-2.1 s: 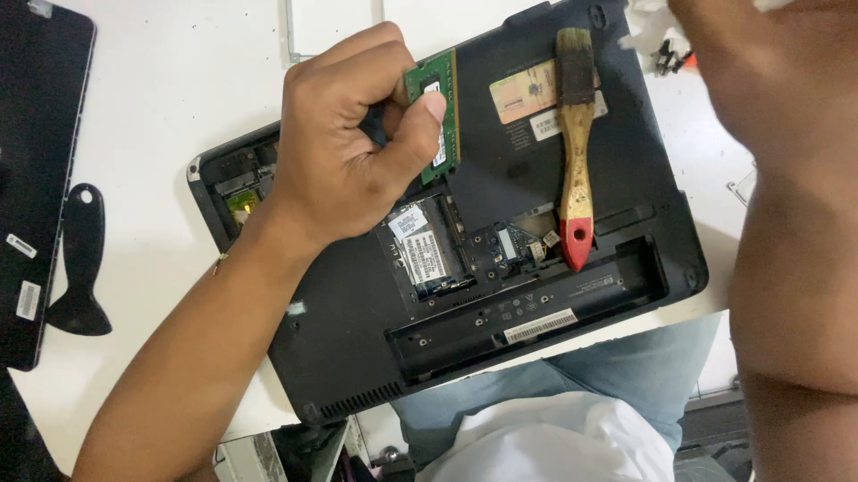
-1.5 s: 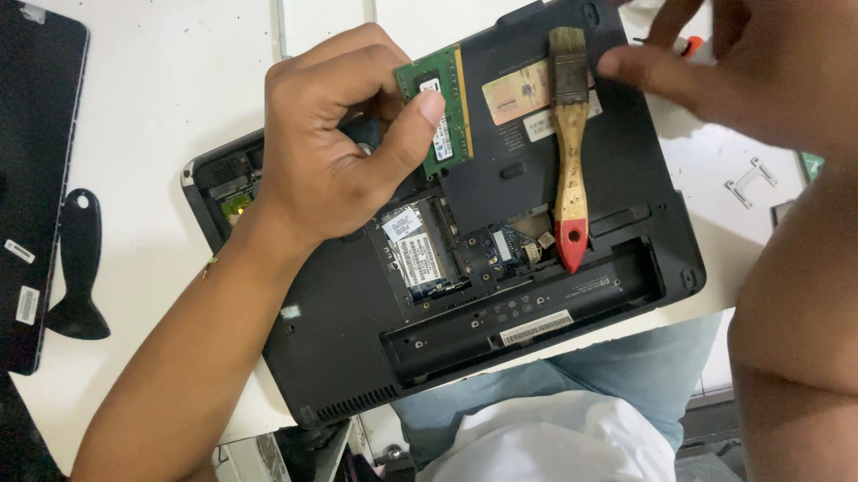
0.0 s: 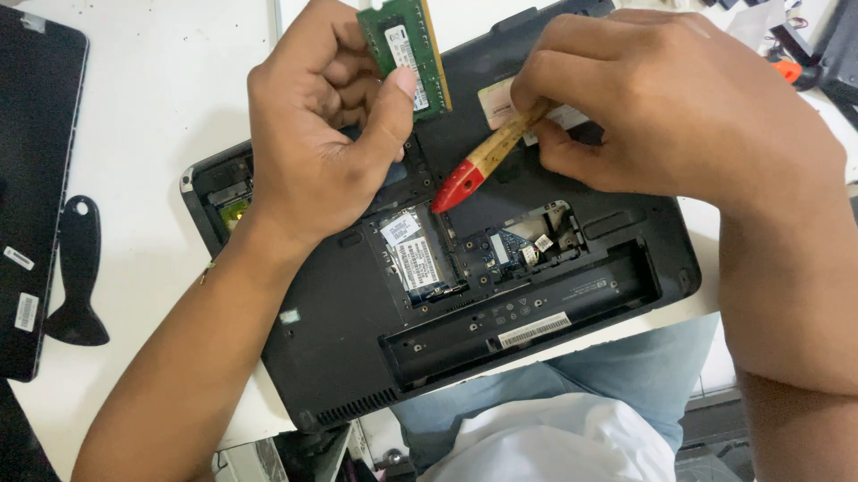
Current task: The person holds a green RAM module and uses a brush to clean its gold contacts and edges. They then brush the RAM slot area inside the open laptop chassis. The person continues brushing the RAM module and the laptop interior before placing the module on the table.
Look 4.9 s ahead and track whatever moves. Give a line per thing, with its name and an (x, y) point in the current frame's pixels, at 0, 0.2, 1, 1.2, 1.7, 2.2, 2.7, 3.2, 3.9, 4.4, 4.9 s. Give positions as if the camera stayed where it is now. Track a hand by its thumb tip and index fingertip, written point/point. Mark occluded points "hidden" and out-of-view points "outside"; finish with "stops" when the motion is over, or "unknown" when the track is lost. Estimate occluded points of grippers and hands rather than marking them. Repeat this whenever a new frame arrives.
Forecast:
green RAM module with white label: (406, 58) (405, 55) (422, 62) (428, 70) (442, 81) (442, 78) (442, 76) (446, 80) (446, 79) (446, 78) (441, 74)
wooden paintbrush with red handle tip: (520, 123) (608, 141) (618, 126) (613, 130) (613, 132) (609, 131) (622, 101) (647, 109) (649, 112) (648, 107) (626, 91)
left hand: (408, 76)/(398, 73) (413, 74)/(394, 70) (436, 96)/(406, 48) (440, 103)/(410, 46) (453, 113)/(446, 26) (451, 109)/(442, 14) (451, 105)/(442, 20) (454, 110)/(440, 22) (457, 112)/(442, 25) (462, 118)/(435, 28) (469, 127)/(427, 30)
right hand: (550, 120)/(533, 106) (534, 104)/(518, 108) (523, 63)/(535, 73) (523, 103)/(532, 84) (511, 104)/(534, 90) (493, 110)/(536, 90) (507, 65)/(550, 56) (526, 83)/(554, 73) (527, 75)/(558, 72) (533, 79)/(560, 72) (514, 58)/(537, 51)

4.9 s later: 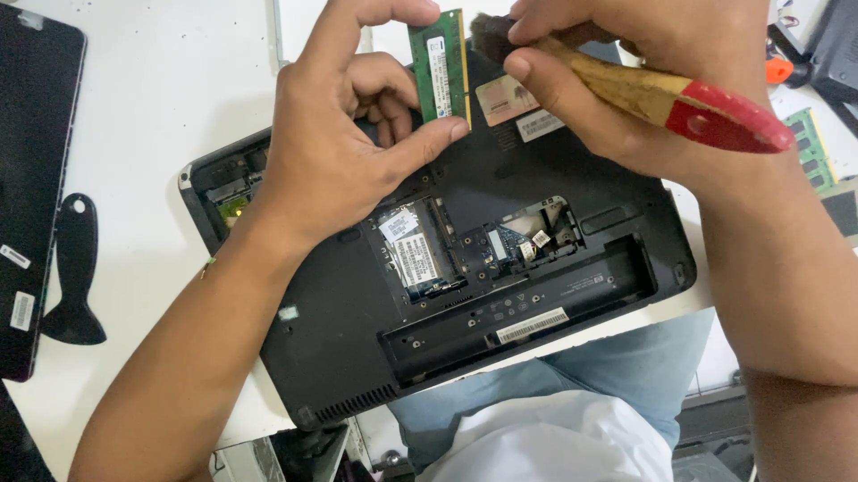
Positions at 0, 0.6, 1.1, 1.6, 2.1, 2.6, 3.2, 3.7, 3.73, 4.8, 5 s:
green RAM module with white label: (440, 71) (432, 65) (432, 62) (413, 54) (403, 55) (407, 59) (412, 60) (425, 63) (426, 63) stops
wooden paintbrush with red handle tip: (622, 87) (617, 100) (620, 94) (603, 118) (584, 124) (578, 140) (598, 107) (623, 50) (629, 47) (574, 100) (601, 117)
left hand: (467, 123)/(426, 27) (459, 115)/(413, 26) (461, 113)/(410, 23) (443, 94)/(384, 30) (435, 89)/(388, 11) (438, 92)/(395, 16) (444, 94)/(396, 19) (453, 105)/(405, 26) (454, 106)/(405, 26) (459, 110)/(412, 26) (462, 109)/(412, 25)
right hand: (511, 55)/(534, 48) (506, 60)/(530, 65) (508, 57)/(529, 60) (489, 103)/(502, 94) (478, 117)/(492, 101) (474, 137)/(486, 101) (478, 126)/(489, 93) (487, 84)/(496, 52) (491, 81)/(499, 46) (471, 120)/(475, 83) (474, 121)/(472, 96)

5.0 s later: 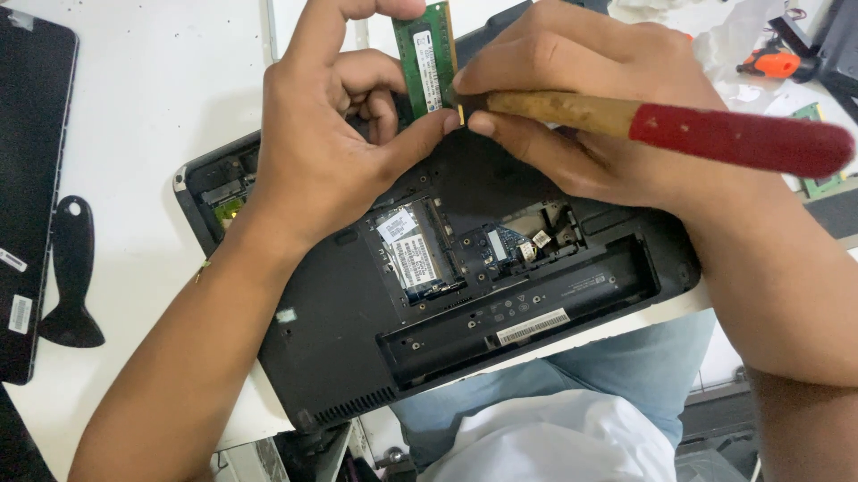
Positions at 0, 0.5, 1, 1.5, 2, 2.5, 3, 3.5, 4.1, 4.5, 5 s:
green RAM module with white label: (429, 64) (429, 67) (433, 68) (430, 64) (432, 59) (431, 54) (435, 68) (436, 77) (440, 87) (437, 107) (452, 113)
wooden paintbrush with red handle tip: (603, 116) (560, 101) (619, 61) (559, 68) (547, 72) (565, 73) (531, 125) (557, 118) (548, 106) (587, 90) (543, 107)
left hand: (461, 108)/(408, 23) (463, 113)/(415, 23) (461, 114)/(415, 25) (456, 109)/(415, 20) (446, 98)/(416, 13) (437, 88)/(412, 8) (442, 110)/(419, 29) (442, 111)/(427, 30) (442, 119)/(433, 60) (433, 118)/(448, 93) (427, 112)/(450, 113)
right hand: (473, 120)/(470, 95) (479, 101)/(476, 81) (480, 102)/(478, 86) (477, 104)/(475, 82) (477, 111)/(477, 81) (482, 97)/(479, 65) (476, 104)/(475, 85) (474, 131)/(474, 101) (478, 118)/(485, 93) (489, 107)/(499, 77) (478, 129)/(488, 98)

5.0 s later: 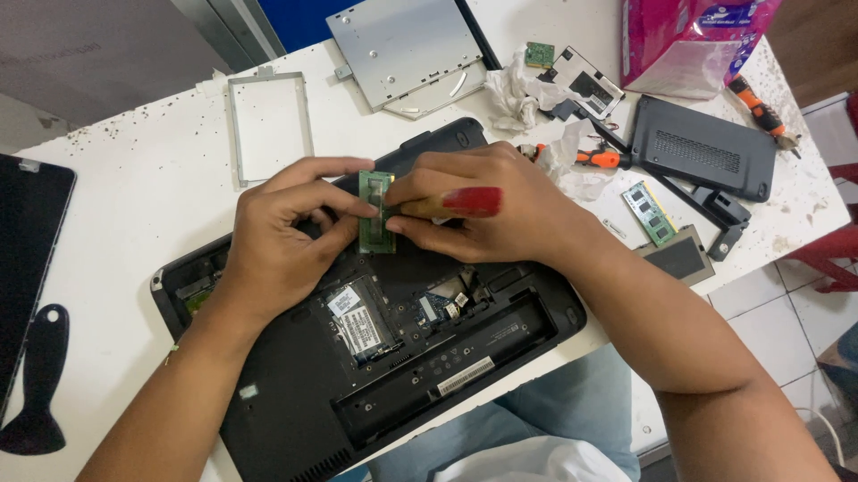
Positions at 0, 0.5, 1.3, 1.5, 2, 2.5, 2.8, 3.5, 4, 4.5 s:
wooden paintbrush with red handle tip: (433, 206) (424, 191) (454, 171) (429, 189) (432, 171) (445, 174) (433, 178) (436, 198) (426, 207) (423, 199)
left hand: (358, 212)/(374, 212) (355, 213)/(380, 208) (380, 228)/(372, 178) (381, 229)/(369, 173) stops
right hand: (391, 223)/(394, 203) (394, 207)/(395, 190) (392, 195)/(396, 170) (387, 205)/(387, 182) (392, 184)/(394, 169) (393, 187)/(392, 171) (389, 194)/(388, 174) (385, 214)/(370, 193) (389, 206)/(381, 189) (394, 196)/(390, 181)

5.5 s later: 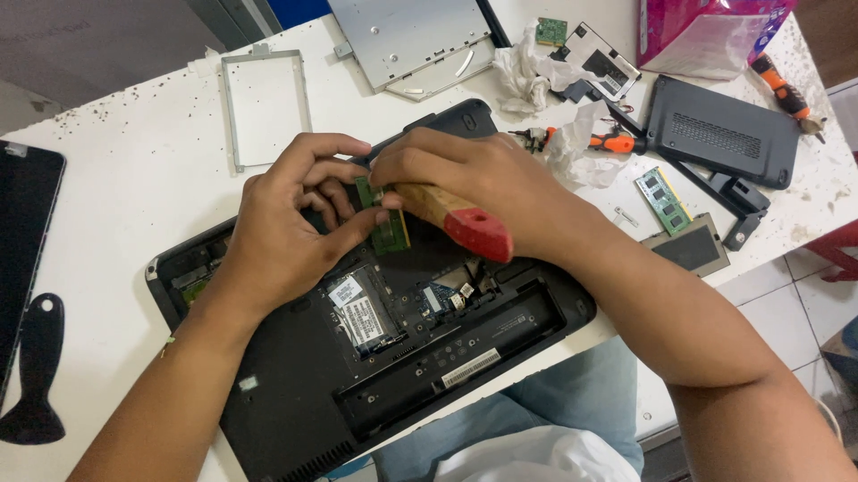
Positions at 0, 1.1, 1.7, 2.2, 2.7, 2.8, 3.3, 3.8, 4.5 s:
wooden paintbrush with red handle tip: (437, 206) (443, 184) (425, 202) (427, 189) (433, 206) (433, 200) (441, 233) stops
right hand: (390, 201)/(381, 177) (392, 188)/(388, 168) (392, 199)/(381, 173) (402, 189)/(384, 162) (404, 199)/(379, 172) (405, 195)/(381, 166) (391, 217)/(373, 190) (392, 222)/(369, 199) (395, 219)/(375, 197)

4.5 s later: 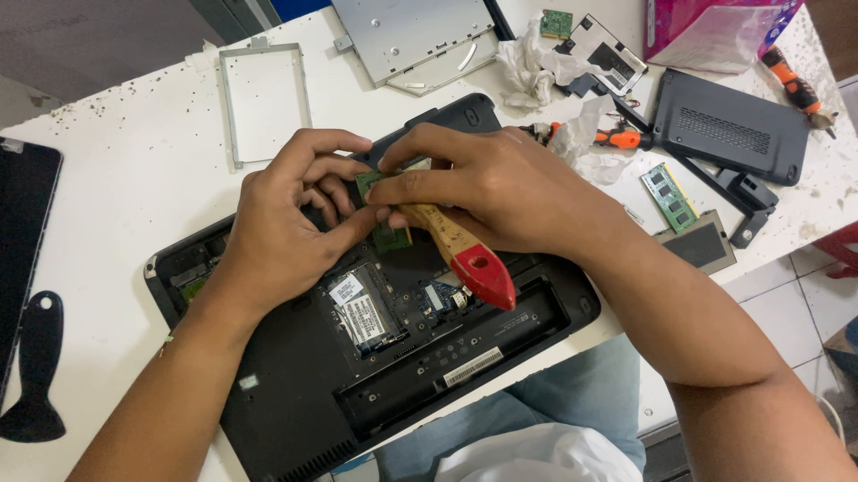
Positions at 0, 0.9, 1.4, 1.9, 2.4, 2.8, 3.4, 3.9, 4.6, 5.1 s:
right hand: (396, 217)/(375, 195) (397, 215)/(382, 190) (408, 197)/(385, 175) (402, 204)/(383, 177) (401, 207)/(381, 184) (396, 227)/(376, 206) (398, 221)/(381, 199) (401, 211)/(380, 185) (401, 224)/(389, 200) (402, 221)/(387, 200)

